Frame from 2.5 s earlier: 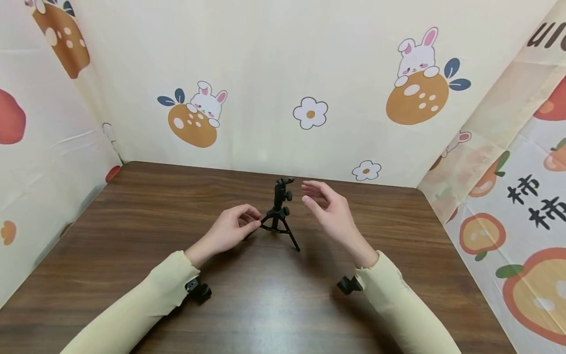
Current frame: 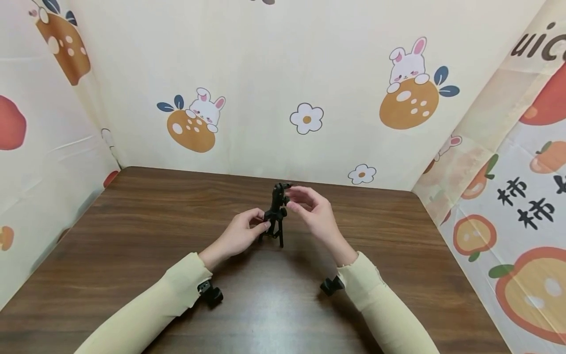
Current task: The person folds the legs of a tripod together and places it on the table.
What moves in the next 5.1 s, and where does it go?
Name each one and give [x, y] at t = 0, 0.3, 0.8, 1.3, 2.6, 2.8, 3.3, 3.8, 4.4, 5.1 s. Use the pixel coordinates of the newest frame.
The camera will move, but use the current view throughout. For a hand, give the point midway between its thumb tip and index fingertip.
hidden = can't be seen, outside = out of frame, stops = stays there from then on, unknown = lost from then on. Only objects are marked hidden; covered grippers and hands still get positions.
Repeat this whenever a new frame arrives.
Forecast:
left hand: [269, 225] [269, 225] [269, 224] [271, 227] [269, 230] [269, 229] [269, 224] [266, 233] [270, 237] [268, 237]
right hand: [288, 196] [288, 216] [276, 240] [277, 240] [272, 235] [272, 235] [276, 232] [278, 240] [275, 247] [273, 235]

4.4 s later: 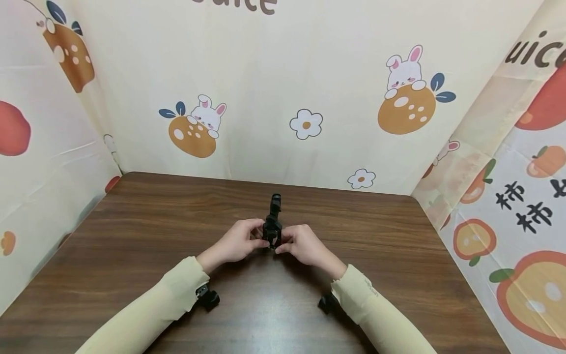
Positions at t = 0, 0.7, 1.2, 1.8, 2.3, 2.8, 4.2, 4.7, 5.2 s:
right hand: [275, 251] [273, 239] [272, 242] [272, 242] [275, 240] [273, 243] [269, 249] [273, 242] [275, 212]

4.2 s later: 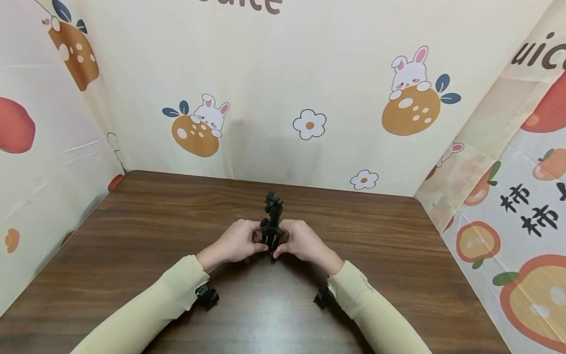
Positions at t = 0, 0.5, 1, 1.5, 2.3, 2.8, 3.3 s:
small black tripod: [272, 227] [273, 228] [273, 228] [275, 221] [277, 223] [279, 218] [280, 224]
left hand: [268, 245] [270, 243] [266, 250] [263, 246] [249, 226] [249, 215] [250, 220]
right hand: [272, 249] [275, 243] [278, 213] [287, 199] [309, 214] [311, 220] [311, 226]

